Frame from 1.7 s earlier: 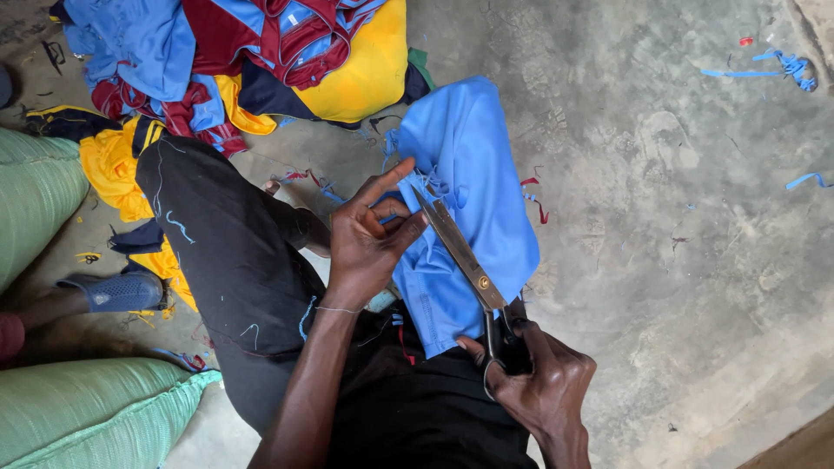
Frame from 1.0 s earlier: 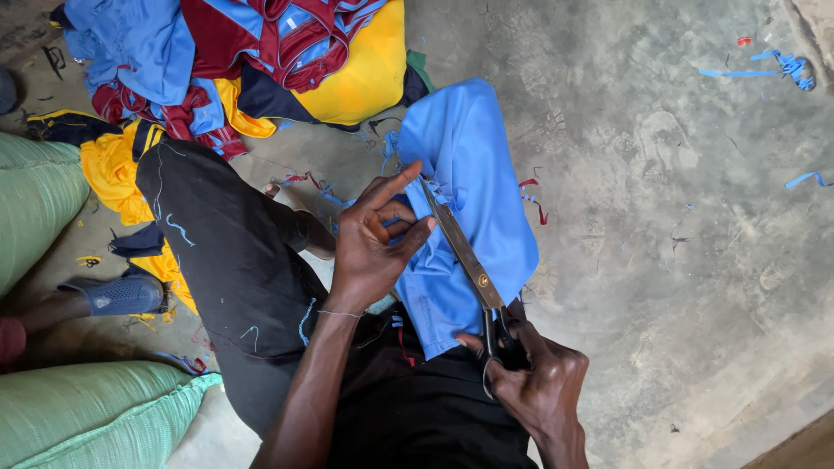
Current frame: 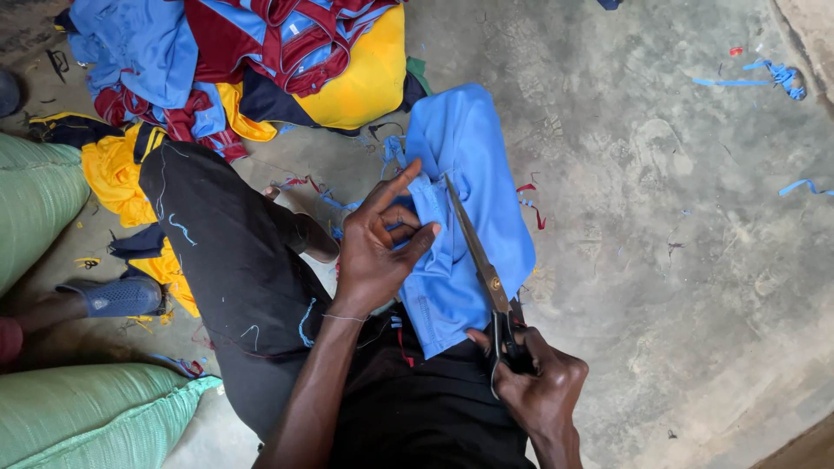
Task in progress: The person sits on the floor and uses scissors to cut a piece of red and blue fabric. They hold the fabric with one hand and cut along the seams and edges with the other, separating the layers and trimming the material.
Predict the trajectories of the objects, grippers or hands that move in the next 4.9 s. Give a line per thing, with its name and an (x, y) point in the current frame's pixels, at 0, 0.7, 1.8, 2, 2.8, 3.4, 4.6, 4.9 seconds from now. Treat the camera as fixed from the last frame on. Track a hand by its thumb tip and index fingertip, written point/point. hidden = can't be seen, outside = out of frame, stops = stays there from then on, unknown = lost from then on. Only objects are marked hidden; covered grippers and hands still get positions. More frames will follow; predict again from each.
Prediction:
large black-handled scissors: (493, 283) (569, 138) (591, 186) (607, 244) (554, 294) (543, 284) (533, 293) (528, 282)
light blue and red garment: (467, 219) (466, 221) (459, 191) (464, 194) (469, 191) (465, 190) stops
left hand: (436, 238)/(419, 165) (455, 255)/(454, 170) (388, 172)/(367, 165) (418, 185)/(406, 139) (473, 208)/(476, 198) (460, 181)/(458, 170) (452, 200)/(431, 166) (454, 207)/(436, 171)
right hand: (493, 348)/(512, 354) (515, 215)/(532, 221) (568, 255)/(586, 259) (581, 316)/(596, 311) (555, 370)/(566, 355) (568, 367)/(582, 332) (541, 366)/(559, 354) (530, 350)/(553, 340)

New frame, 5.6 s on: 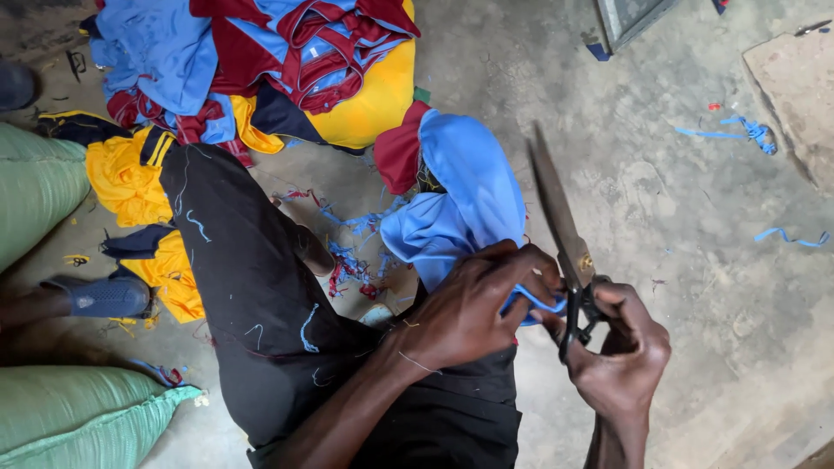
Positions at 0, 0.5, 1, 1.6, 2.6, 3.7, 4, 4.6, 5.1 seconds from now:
large black-handled scissors: (579, 261) (651, 263) (749, 308) (536, 346) (521, 373) (518, 384) (513, 375) (511, 372) (510, 365)
light blue and red garment: (459, 208) (498, 226) (515, 234) (465, 228) (448, 217) (443, 206) (444, 208) (452, 208) (462, 210)
left hand: (519, 299)/(547, 280) (499, 283)/(541, 262) (379, 171)/(385, 158) (396, 150)/(384, 132) (448, 290)/(443, 234) (454, 315)/(440, 240) (459, 321)/(445, 241) (466, 327)/(450, 241) (464, 309)/(454, 240)
right hand: (552, 329)/(582, 297) (661, 321)/(691, 310) (745, 400)/(764, 372) (504, 409)/(524, 408) (503, 445)/(543, 440) (504, 444)/(538, 451) (494, 442)/(534, 458) (497, 438)/(527, 446) (497, 421)/(528, 440)

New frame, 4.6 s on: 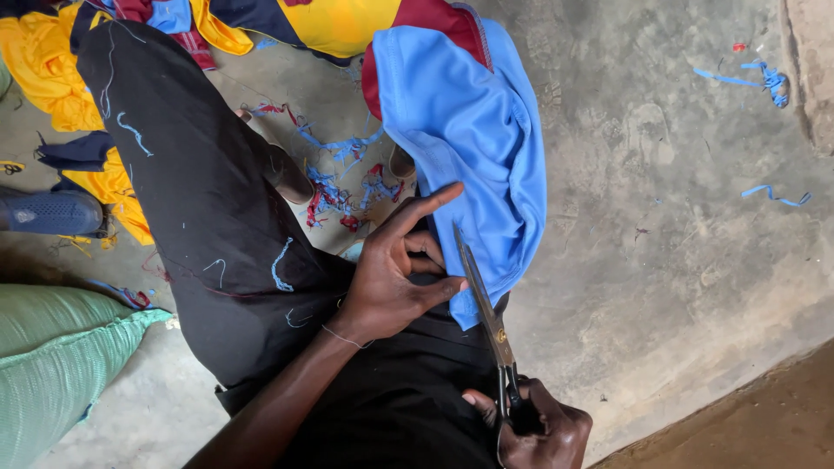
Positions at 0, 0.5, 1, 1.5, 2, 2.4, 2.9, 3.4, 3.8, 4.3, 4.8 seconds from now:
large black-handled scissors: (499, 336) (500, 330) (502, 331) (501, 329) (500, 321) (502, 318) (504, 310) (500, 313) (500, 316) (499, 312) (497, 309)
light blue and red garment: (465, 154) (478, 159) (482, 161) (481, 161) (485, 166) (487, 169) (487, 170) stops
left hand: (463, 295)/(457, 194) (464, 276)/(462, 194) (461, 270)/(451, 180) (464, 274)/(458, 185) (477, 291)/(463, 187) (467, 251)/(471, 172) (484, 282)/(483, 168) (469, 241)/(472, 165) (468, 223)/(473, 173) (467, 234)/(472, 175) (463, 235)/(470, 170)
right hand: (476, 399)/(506, 410) (479, 385)/(509, 406) (474, 392)/(516, 401) (485, 384)/(518, 408) (488, 382)/(507, 393) (472, 376)/(514, 392) (471, 370)/(512, 394) (470, 371)/(512, 393) (476, 371)/(506, 386) stops

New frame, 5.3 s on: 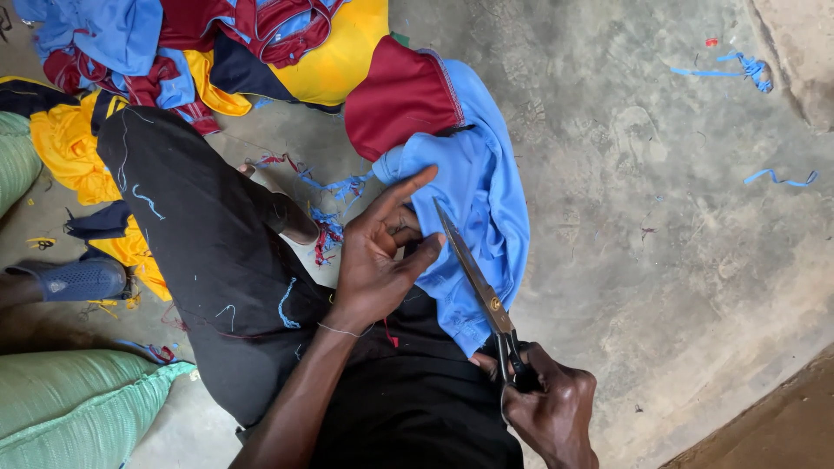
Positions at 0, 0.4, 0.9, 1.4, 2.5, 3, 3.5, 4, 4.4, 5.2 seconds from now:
large black-handled scissors: (494, 304) (495, 308) (495, 299) (509, 300) (611, 244) (618, 198) (617, 230) (576, 193) (530, 254) (540, 211)
light blue and red garment: (453, 184) (455, 185) (456, 184) (453, 184) (453, 186) (450, 187) (459, 162) (448, 179) (457, 211) (454, 285)
left hand: (445, 245)/(436, 172) (443, 250)/(420, 164) (451, 269)/(410, 157) (429, 233)/(405, 164) (345, 86)/(354, 97) (352, 170)/(333, 115) (503, 242)/(494, 235) (449, 235)/(462, 248) (452, 219)/(436, 188) (452, 260)/(443, 234)
right hand: (501, 370)/(515, 379) (472, 367)/(516, 378) (473, 361)/(522, 377) (478, 354)/(523, 380) (547, 318)/(569, 314) (574, 264)/(568, 268) (504, 297)/(545, 299) (524, 287)/(533, 275) (517, 356)/(520, 341) (499, 282)/(517, 280)

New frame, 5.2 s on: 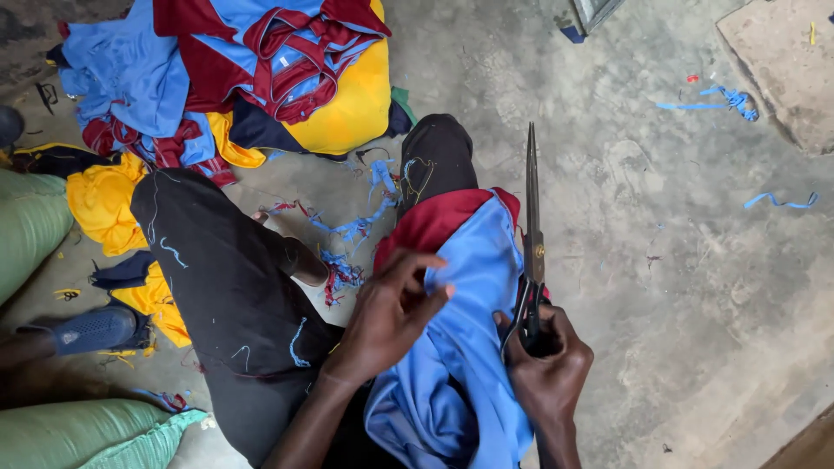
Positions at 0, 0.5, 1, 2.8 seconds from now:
large black-handled scissors: (534, 251) (582, 269) (523, 290) (445, 418)
light blue and red garment: (456, 326) (453, 274) (448, 271) (448, 264)
left hand: (452, 302)/(442, 277) (397, 229)/(373, 188) (395, 141)/(395, 134) (412, 275)/(421, 254)
right hand: (501, 322)/(518, 319) (544, 339)/(563, 326) (508, 369)/(523, 357) (546, 444)/(548, 439)

